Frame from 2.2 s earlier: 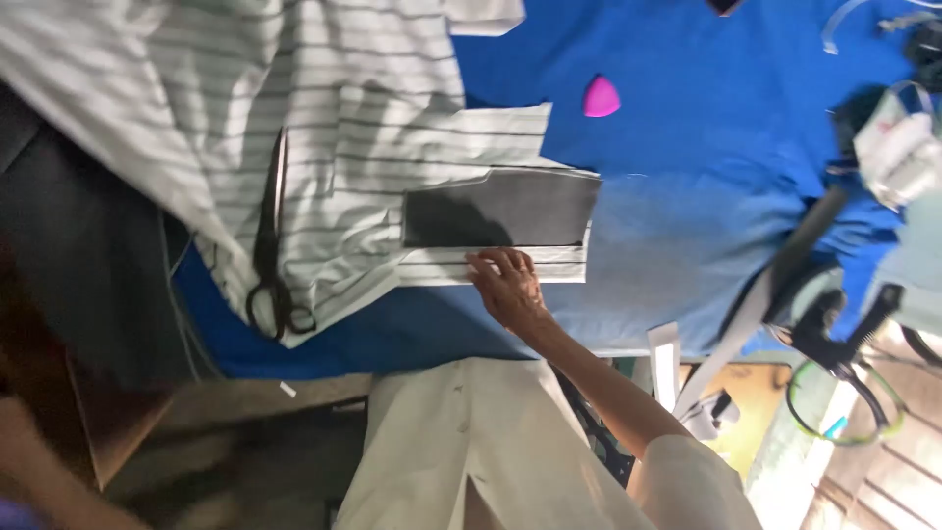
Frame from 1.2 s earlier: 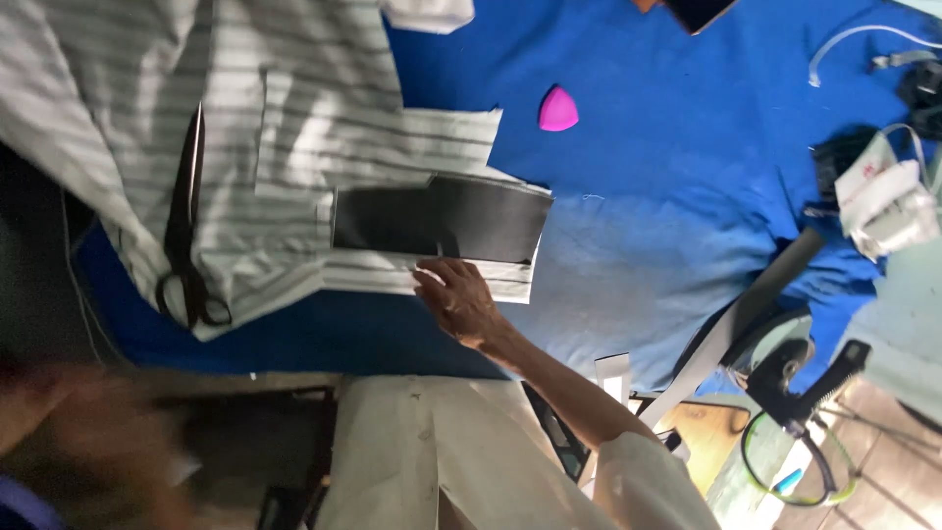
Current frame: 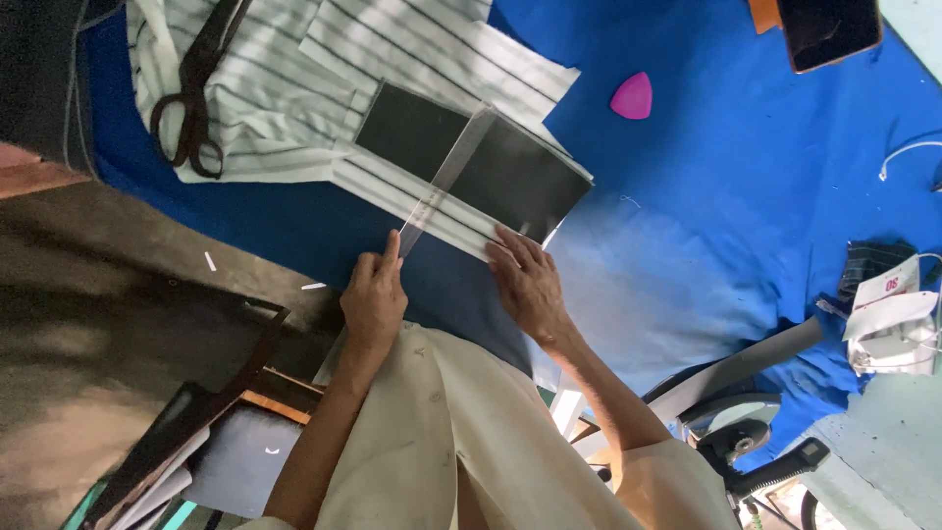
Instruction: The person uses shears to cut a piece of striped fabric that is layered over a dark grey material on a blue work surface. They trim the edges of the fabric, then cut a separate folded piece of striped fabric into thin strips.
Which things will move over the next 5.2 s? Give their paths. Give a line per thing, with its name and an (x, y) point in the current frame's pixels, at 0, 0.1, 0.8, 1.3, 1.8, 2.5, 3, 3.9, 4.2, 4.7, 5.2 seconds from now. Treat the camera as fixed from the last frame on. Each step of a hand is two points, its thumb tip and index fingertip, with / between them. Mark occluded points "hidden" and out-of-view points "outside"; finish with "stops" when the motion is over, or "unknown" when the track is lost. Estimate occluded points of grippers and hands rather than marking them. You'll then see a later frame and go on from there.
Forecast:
large dark tailor's shears: (199, 71) (199, 71) (199, 71) (199, 71) (199, 71) (54, 75) outside outside outside outside (14, 11)
clear plastic ruler: (422, 213) (419, 216) (129, 162) outside outside outside outside outside outside outside hidden
large white striped fabric: (265, 74) (265, 74) (265, 74) (265, 74) (265, 74) (265, 74) (265, 74) outside outside outside outside
left hand: (398, 263)/(397, 237) (398, 262)/(396, 236) (188, 239)/(172, 210) outside (145, 120)/(155, 104) (91, 111)/(44, 67) (100, 108)/(88, 76) (169, 62)/(186, 57) (288, 112)/(294, 106) (28, 25)/outside (48, 106)/(5, 81)
right hand: (493, 264)/(487, 250) (495, 266)/(488, 251) (507, 268)/(510, 252) (361, 245)/(362, 232) (342, 175)/(341, 152) (346, 169)/(351, 154) (349, 170)/(352, 154) (352, 163)/(353, 142) (344, 163)/(350, 137) (319, 200)/(319, 191) (336, 208)/(319, 204)

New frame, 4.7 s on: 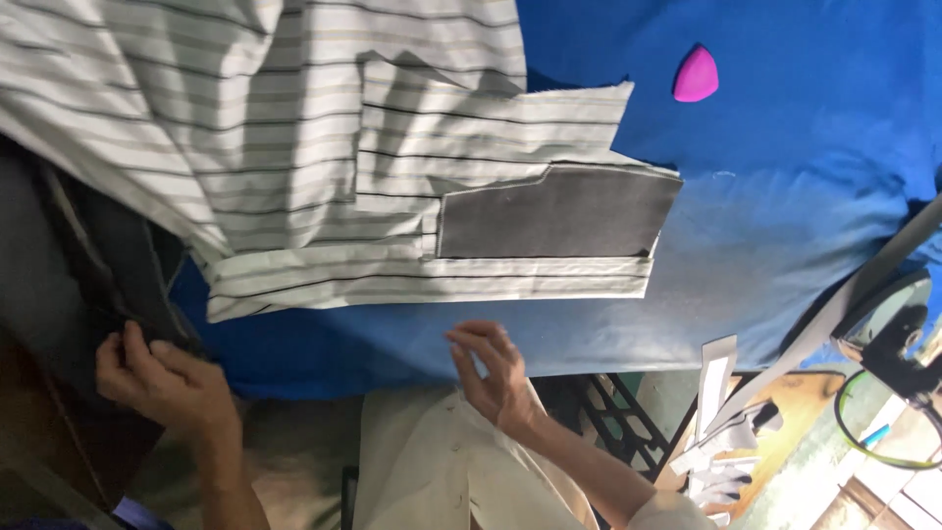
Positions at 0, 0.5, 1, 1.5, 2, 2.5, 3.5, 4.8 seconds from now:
large dark tailor's shears: (100, 287) (115, 315) (387, 379) (416, 381) (418, 365) (419, 355) (421, 340) (427, 316)
large white striped fabric: (258, 140) (258, 140) (258, 140) (258, 140) (300, 150) (307, 145) (301, 134) (297, 103)
left hand: (157, 344)/(128, 323) (171, 362)/(128, 361) (380, 464)/(374, 457) (424, 420)/(422, 426) (426, 411)/(425, 421) (425, 407)/(425, 431) (427, 394)/(426, 419) (430, 370)/(427, 396)
right hand: (455, 348)/(448, 336) (455, 330)/(434, 330) (462, 313)/(437, 316) (460, 308)/(454, 327) (445, 309)/(448, 325) (445, 309)/(446, 323) (443, 312)/(448, 331) (442, 315)/(449, 334)

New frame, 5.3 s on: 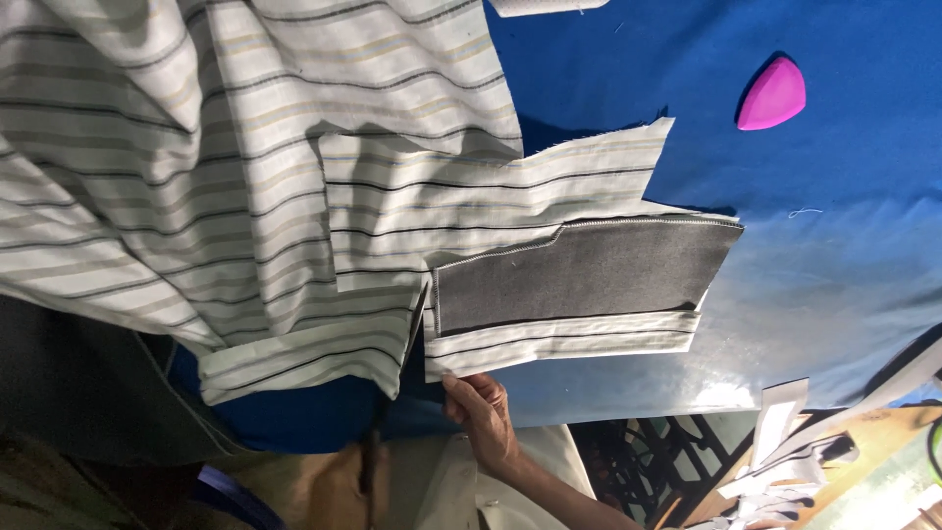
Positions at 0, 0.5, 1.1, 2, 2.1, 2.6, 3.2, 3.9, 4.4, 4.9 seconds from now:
large dark tailor's shears: (386, 397) (339, 368) (266, 318) (288, 280) (290, 281) (315, 276) (325, 276) (338, 280) (339, 280) (411, 325)
large white striped fabric: (228, 191) (207, 158) (204, 92) (223, 61) (226, 61) (218, 59) (310, 68) stops
left hand: (385, 449)/(379, 461) (318, 423)/(296, 457) (210, 369)/(190, 371) (236, 317)/(213, 327) (239, 319)/(203, 336) (271, 313)/(247, 321) (280, 314)/(250, 332) (300, 318)/(267, 346) (304, 320)/(268, 351) (394, 377)/(379, 412)
right hand: (446, 379)/(456, 414) (446, 380)/(453, 409) (451, 381)/(459, 415) (447, 380)/(461, 416) (449, 380)/(454, 414) (446, 381)/(449, 411) (542, 344)/(540, 339) (624, 239)/(612, 235) (623, 239)/(614, 233) (613, 245)/(615, 226)

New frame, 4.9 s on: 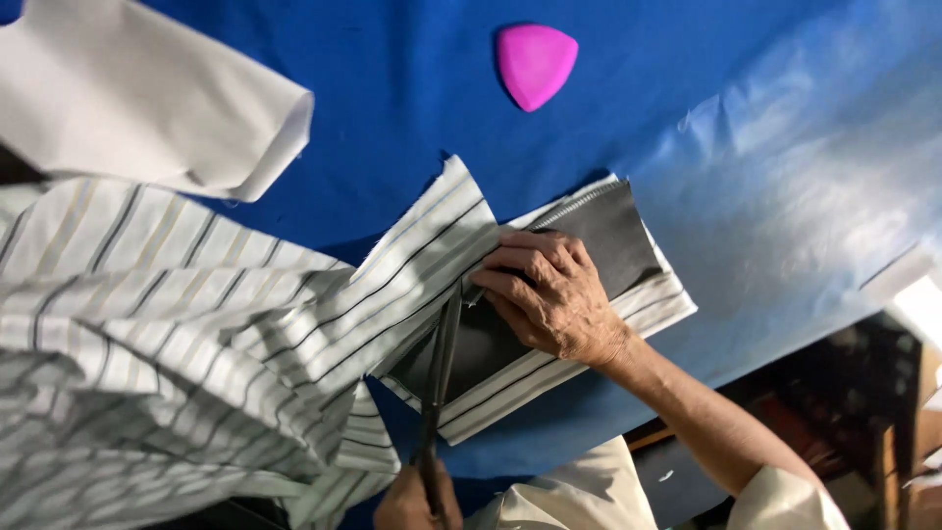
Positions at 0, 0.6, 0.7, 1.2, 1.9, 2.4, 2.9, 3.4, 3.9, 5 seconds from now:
large dark tailor's shears: (434, 400) (478, 398) (477, 398) (365, 403) (345, 352) (347, 355) (354, 351) (361, 344) (374, 331) (393, 310)
left hand: (436, 455)/(437, 492) (497, 457)/(508, 491) (499, 461)/(506, 498) (344, 481)/(336, 480) (311, 408)/(301, 406) (316, 405)/(309, 408) (320, 402)/(309, 405) (334, 389)/(316, 406) (353, 374)/(327, 402) (377, 357)/(351, 376)
right hand: (489, 286)/(475, 272) (488, 284)/(475, 275) (487, 286)/(476, 275) (484, 314)/(474, 292) (484, 344)/(476, 321) (485, 337)/(476, 318) (486, 339)/(479, 318) (556, 323)/(558, 309) (626, 302)/(638, 292) (623, 299)/(647, 282)

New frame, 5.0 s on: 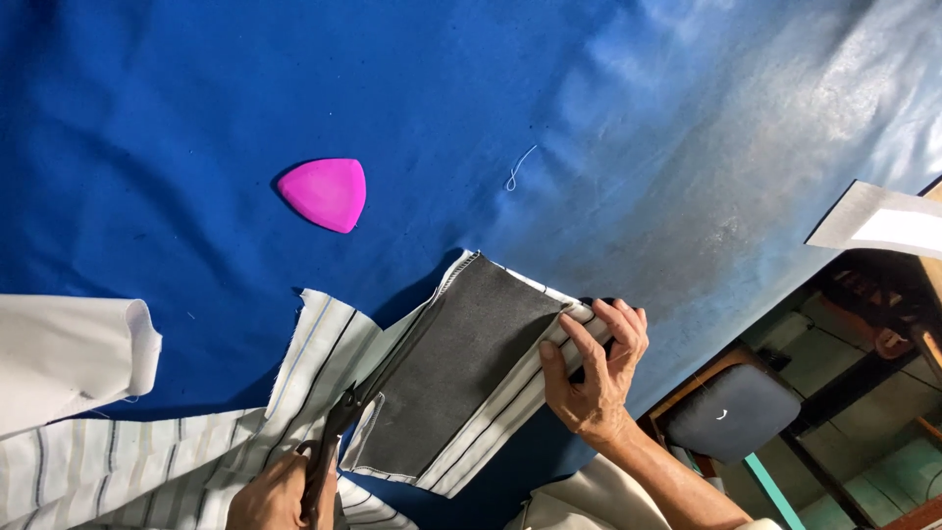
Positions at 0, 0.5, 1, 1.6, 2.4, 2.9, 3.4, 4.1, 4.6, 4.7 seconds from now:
large dark tailor's shears: (347, 408) (355, 398) (358, 395) (309, 466) (348, 434) (334, 412) (342, 387) (326, 382) (350, 366) (346, 369)
dark grey fabric panel: (450, 365) (450, 365) (450, 365) (450, 365) (450, 365) (450, 365) (434, 377) stops
left hand: (342, 461)/(324, 486) (348, 450)/(335, 461) (349, 446)/(335, 464) outside (340, 500)/(332, 508) (330, 481)/(307, 487) (329, 465)/(301, 457) (298, 460)/(269, 453) (322, 447)/(306, 437) (331, 440)/(315, 439)
right hand: (546, 342)/(561, 322) (548, 342)/(562, 321) (545, 343)/(560, 322) (546, 342)/(558, 326) (418, 360)/(433, 338) (466, 323)/(466, 302) (475, 314)/(473, 294) (477, 315)/(473, 312) stops

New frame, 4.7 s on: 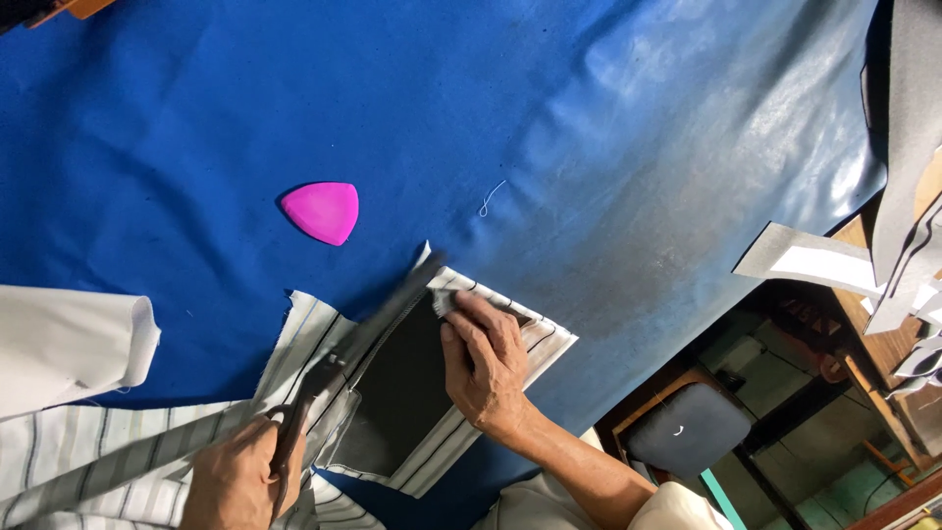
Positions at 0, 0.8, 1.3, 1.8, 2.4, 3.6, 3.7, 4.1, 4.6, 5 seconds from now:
large dark tailor's shears: (325, 371) outside outside outside outside (437, 487) (434, 478) (434, 458) (442, 475) (436, 468)
large white striped fabric: (96, 468) (96, 468) (96, 468) (141, 503) outside outside stops
dark grey fabric panel: (412, 380) (409, 391) (409, 391) (409, 391) (409, 391) (409, 391) (409, 391) (409, 391) (405, 419) (410, 417)
striped fabric offcut: (297, 353) (313, 388) (26, 460) (61, 431) hidden hidden hidden hidden hidden hidden
left hand: (308, 437)/(292, 437) outside outside outside outside outside (485, 524)/outside (489, 496)/(522, 516) (497, 501)/(518, 529) (492, 494)/(514, 520)
right hand: (449, 322)/(447, 314) (293, 397)/(284, 334) outside (256, 442)/(284, 433) (32, 472)/(20, 473) (617, 350)/(610, 335) (596, 347)/(590, 334) (408, 381)/(365, 373) (390, 385)/(390, 398) (406, 376)/(393, 399)

